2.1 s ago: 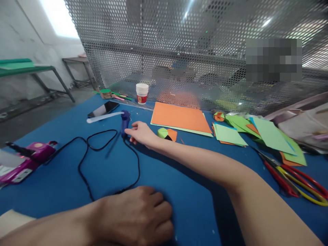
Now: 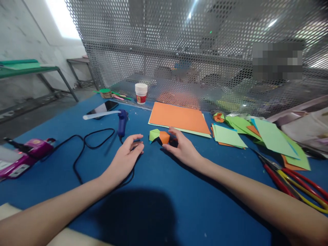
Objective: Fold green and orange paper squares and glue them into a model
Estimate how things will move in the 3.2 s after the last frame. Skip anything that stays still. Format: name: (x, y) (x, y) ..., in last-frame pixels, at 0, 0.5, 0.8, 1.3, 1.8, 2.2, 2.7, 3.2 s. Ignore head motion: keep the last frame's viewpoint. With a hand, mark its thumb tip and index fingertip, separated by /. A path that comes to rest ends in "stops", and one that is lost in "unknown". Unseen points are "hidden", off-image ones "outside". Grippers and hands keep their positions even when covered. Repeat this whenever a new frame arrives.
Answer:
left hand: (144, 142)/(144, 137) (150, 156)/(155, 156) (145, 153)/(150, 152) (166, 187)/(171, 188) (166, 192)/(171, 184) (129, 222)/(143, 208) unknown
right hand: (164, 145)/(167, 131) (175, 167)/(177, 149) (157, 185)/(159, 158) (188, 179)/(189, 155) (243, 244)/(227, 193) outside/(162, 231) outside (242, 234)/(226, 234)

